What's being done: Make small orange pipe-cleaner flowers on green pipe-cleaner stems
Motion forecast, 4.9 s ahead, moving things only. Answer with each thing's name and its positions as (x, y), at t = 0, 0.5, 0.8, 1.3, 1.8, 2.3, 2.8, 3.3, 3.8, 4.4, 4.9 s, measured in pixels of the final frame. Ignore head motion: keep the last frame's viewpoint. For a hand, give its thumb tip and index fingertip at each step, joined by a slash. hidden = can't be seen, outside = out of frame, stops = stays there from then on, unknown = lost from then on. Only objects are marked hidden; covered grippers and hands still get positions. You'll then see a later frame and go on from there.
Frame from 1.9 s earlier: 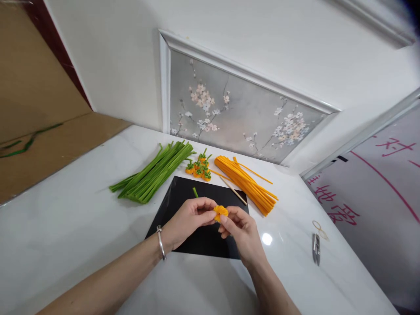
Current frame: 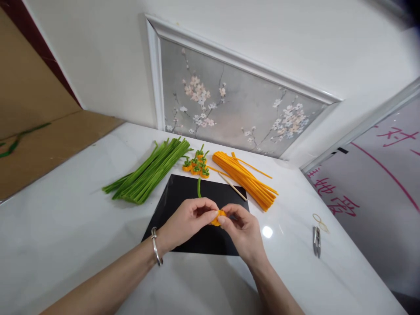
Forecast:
left hand: (219, 213)/(220, 217) (219, 213)/(222, 217) (220, 210)/(221, 214) (218, 214)/(221, 216) (220, 212)/(223, 208) (219, 217)/(220, 218) (222, 210)/(223, 212) (220, 212)/(218, 212) (221, 209)/(223, 211) (221, 210)/(220, 208) (217, 205)/(220, 199)
right hand: (220, 215)/(221, 214) (221, 215)/(221, 213) (223, 216)/(223, 216) (222, 213)/(222, 211) (221, 215)/(221, 209) (222, 215)/(220, 213) (224, 212)/(222, 210) (223, 215)/(219, 215) (225, 211)/(222, 210) (233, 203)/(225, 206) (226, 213)/(221, 202)

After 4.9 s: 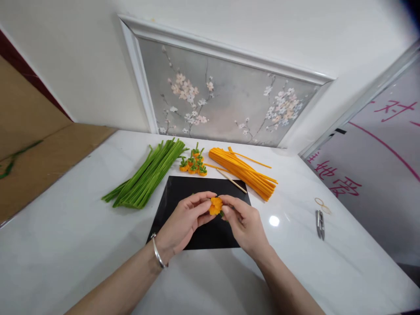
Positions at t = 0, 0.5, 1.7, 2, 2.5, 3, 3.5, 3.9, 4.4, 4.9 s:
orange pipe-cleaner flower with green stem: (216, 207) (219, 204) (209, 194) (210, 195) (218, 208) stops
left hand: (214, 202)/(217, 196) (219, 212)/(222, 197) (205, 195)/(208, 189) (202, 195)/(209, 193) (216, 202)/(222, 194) (220, 208)/(226, 200) (219, 209)/(224, 201) (223, 213)/(228, 202) (220, 211)/(224, 205) (218, 210)/(224, 206)
right hand: (224, 209)/(217, 199) (224, 209)/(220, 197) (236, 202)/(231, 189) (221, 209)/(222, 204) (231, 207)/(221, 204) (230, 208)/(223, 207) (226, 215)/(217, 210) (226, 210)/(219, 211) (230, 211)/(220, 209) (230, 209)/(222, 211)

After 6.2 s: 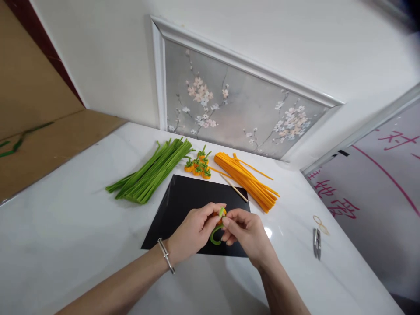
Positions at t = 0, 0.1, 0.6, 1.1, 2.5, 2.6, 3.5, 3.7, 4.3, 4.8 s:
orange pipe-cleaner flower with green stem: (221, 216) (221, 217) (222, 217) (223, 223) (226, 228) (224, 228) (224, 214) (226, 218) (224, 222) (226, 208)
left hand: (219, 216)/(225, 218) (219, 217)/(225, 219) (223, 223)/(226, 220) (228, 220)/(225, 224) (227, 229)/(226, 227) (226, 227)/(225, 227) (217, 216)/(225, 216) (218, 222)/(228, 224) (221, 217)/(223, 223) (221, 213)/(227, 211)
right hand: (221, 217)/(223, 223) (223, 215)/(224, 223) (225, 216)/(225, 222) (230, 219)/(229, 226) (234, 224)/(232, 231) (233, 223)/(231, 229) (231, 218)/(231, 227) (228, 218)/(227, 224) (234, 216)/(230, 222) (238, 218)/(236, 224)

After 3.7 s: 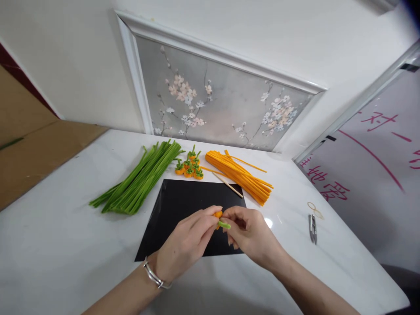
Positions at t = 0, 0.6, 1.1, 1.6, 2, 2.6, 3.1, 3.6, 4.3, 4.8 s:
orange pipe-cleaner flower with green stem: (219, 220) (217, 225) (218, 210) (223, 217) (219, 214) (216, 211) (219, 216) (219, 218) (216, 215) (215, 216)
left hand: (211, 225)/(221, 226) (213, 220)/(216, 226) (213, 216)/(219, 213) (217, 224)/(225, 221) (215, 222)/(224, 227) (214, 213)/(214, 195) (218, 215)/(221, 214) (217, 224)/(224, 219) (210, 217)/(220, 221) (211, 218)/(221, 223)
right hand: (221, 220)/(221, 226) (226, 217)/(223, 224) (231, 219)/(229, 225) (234, 216)/(223, 218) (226, 212)/(223, 220) (219, 231)/(214, 235) (235, 222)/(226, 220) (229, 225)/(226, 232) (214, 228)/(212, 234) (217, 215)/(218, 222)

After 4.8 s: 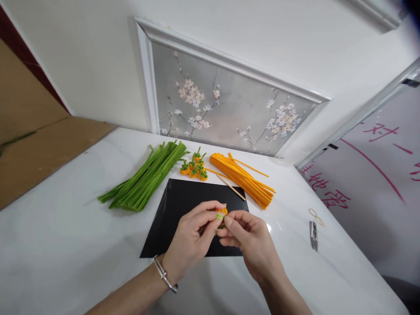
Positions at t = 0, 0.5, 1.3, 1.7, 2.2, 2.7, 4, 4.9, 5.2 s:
orange pipe-cleaner flower with green stem: (222, 215) (222, 217) (222, 230) (221, 245) (224, 218) (223, 221) (226, 224) (224, 219) (225, 219)
left hand: (217, 218)/(228, 223) (219, 219)/(229, 222) (225, 221)/(224, 239) (228, 235)/(214, 251) (218, 219)/(226, 223) (217, 219)/(225, 221) (229, 218)/(230, 218) (219, 217)/(227, 217) (221, 217)/(226, 217)
right hand: (225, 214)/(224, 222) (222, 223)/(222, 228) (227, 222)/(227, 233) (233, 247)/(225, 254) (231, 222)/(230, 226) (232, 221)/(224, 229) (232, 222)/(231, 225) (228, 227)/(226, 234) (228, 217)/(227, 222)

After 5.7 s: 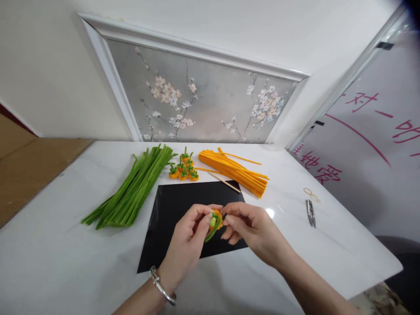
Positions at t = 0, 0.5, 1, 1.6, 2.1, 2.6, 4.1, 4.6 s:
orange pipe-cleaner flower with green stem: (216, 220) (216, 223) (214, 225) (213, 235) (214, 223) (214, 224) (216, 218) (216, 219)
left hand: (211, 215)/(215, 217) (214, 218)/(219, 221) (215, 214)/(217, 221) (220, 222)/(216, 230) (209, 216)/(216, 219) (213, 216)/(218, 220) (211, 214)/(216, 213) (212, 216)/(216, 213)
right hand: (223, 218)/(219, 217) (218, 220)/(221, 225) (222, 224)/(223, 227) (226, 227)/(219, 239) (227, 214)/(228, 224) (226, 224)/(216, 234) (223, 220)/(222, 222) (222, 220)/(223, 224)

